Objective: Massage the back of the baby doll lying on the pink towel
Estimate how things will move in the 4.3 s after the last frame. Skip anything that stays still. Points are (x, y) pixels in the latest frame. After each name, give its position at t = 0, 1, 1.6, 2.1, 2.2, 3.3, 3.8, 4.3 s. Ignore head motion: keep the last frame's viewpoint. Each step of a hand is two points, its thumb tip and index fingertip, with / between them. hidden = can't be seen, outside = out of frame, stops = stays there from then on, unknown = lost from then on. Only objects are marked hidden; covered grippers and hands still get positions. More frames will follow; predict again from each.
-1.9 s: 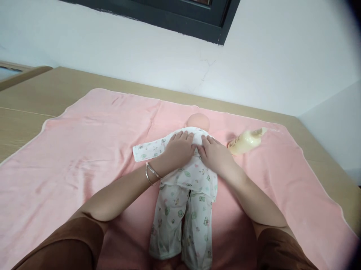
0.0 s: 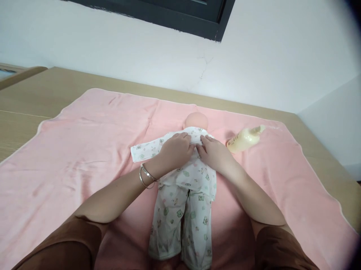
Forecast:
left hand: (193, 144)/(191, 144) (192, 140)/(190, 138) (193, 141)/(191, 138) (192, 141)/(192, 138) (193, 142)/(192, 137) (191, 140)/(190, 135) (191, 138)/(192, 137) (194, 152)/(195, 150)
right hand: (200, 146)/(200, 145) (198, 142)/(201, 134) (198, 142)/(201, 134) (198, 142)/(201, 134) (198, 141)/(201, 135) (199, 142)/(201, 141) (200, 140)/(202, 144) (200, 153)/(198, 145)

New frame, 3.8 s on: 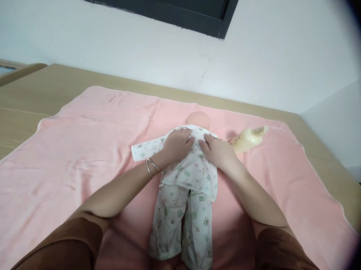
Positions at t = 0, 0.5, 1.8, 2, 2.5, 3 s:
left hand: (193, 138)/(193, 137) (195, 152)/(196, 150) (181, 124)/(189, 127) (182, 125)/(189, 128) (211, 131)/(211, 126) (250, 115)/(266, 128)
right hand: (201, 140)/(204, 144) (202, 153)/(199, 145) (190, 148)/(188, 137) (191, 148)/(188, 135) (251, 123)/(259, 98) (285, 137)/(272, 138)

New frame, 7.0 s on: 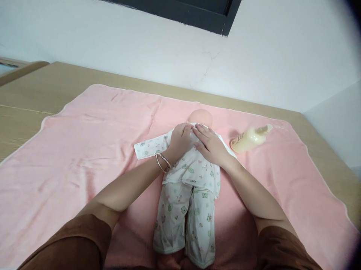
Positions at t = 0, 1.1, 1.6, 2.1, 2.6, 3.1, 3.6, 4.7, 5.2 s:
left hand: (187, 125)/(192, 131) (190, 133)/(194, 130) (195, 137)/(195, 131) (195, 136)/(192, 132) (195, 136)/(192, 134) (196, 142)/(197, 141) (197, 137)/(194, 134) (198, 150)/(201, 143) (198, 141)/(197, 132)
right hand: (194, 144)/(191, 131) (198, 140)/(204, 129) (202, 141)/(207, 140) (204, 135)/(208, 139) (202, 138)/(208, 141) (204, 142)/(205, 144) (203, 137)/(207, 138) (202, 150)/(200, 142) (203, 141)/(205, 136)

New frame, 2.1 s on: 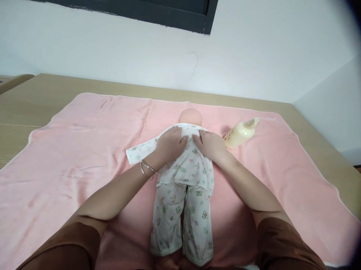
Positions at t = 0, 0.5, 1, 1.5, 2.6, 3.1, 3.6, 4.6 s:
left hand: (185, 136)/(183, 132) (186, 136)/(184, 134) (186, 141)/(188, 141) (187, 137)/(185, 134) (189, 149)/(193, 142) (189, 140)/(187, 132) (188, 138)/(186, 129) (188, 138)/(186, 132)
right hand: (195, 134)/(199, 138) (193, 137)/(200, 140) (194, 141)/(197, 142) (194, 136)/(199, 137) (193, 149)/(191, 142) (194, 140)/(196, 135) stops

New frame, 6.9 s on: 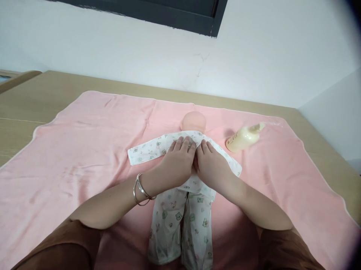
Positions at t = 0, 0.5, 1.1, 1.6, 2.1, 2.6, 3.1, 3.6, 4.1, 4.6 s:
left hand: (188, 159)/(194, 144) (188, 139)/(187, 134) (189, 142)/(188, 133) (181, 126)/(187, 129) (180, 127)/(187, 129) (204, 167)/(207, 150) (244, 116)/(252, 128) (235, 113)/(243, 123) (197, 116)/(226, 128) (216, 146)/(227, 138)
right hand: (196, 158)/(196, 144) (196, 142)/(201, 137) (195, 142)/(201, 133) (187, 151)/(184, 137) (189, 148)/(187, 133) (246, 124)/(245, 101) (273, 135)/(256, 131) (266, 134)/(255, 132) (198, 150)/(198, 123) (183, 190)/(178, 152)

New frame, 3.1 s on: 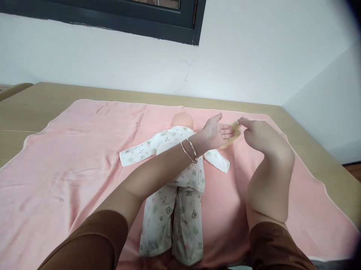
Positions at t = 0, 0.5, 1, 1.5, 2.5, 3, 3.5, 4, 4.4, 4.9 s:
left hand: (223, 114)/(233, 124) (214, 111)/(225, 120) (177, 115)/(205, 124) (194, 140)/(207, 133) (171, 123)/(195, 123) (165, 125)/(174, 124) (164, 129)/(172, 130) (164, 129)/(173, 131) (167, 131)/(173, 131) (177, 139)/(177, 138)
right hand: (249, 129)/(236, 126) (244, 128)/(236, 128) (181, 146)/(180, 121) (168, 182)/(160, 148) (170, 176)/(163, 144) (173, 149)/(170, 137) (171, 157)/(167, 144) (173, 153)/(171, 141) (178, 146)/(183, 133) (182, 139)/(189, 140)

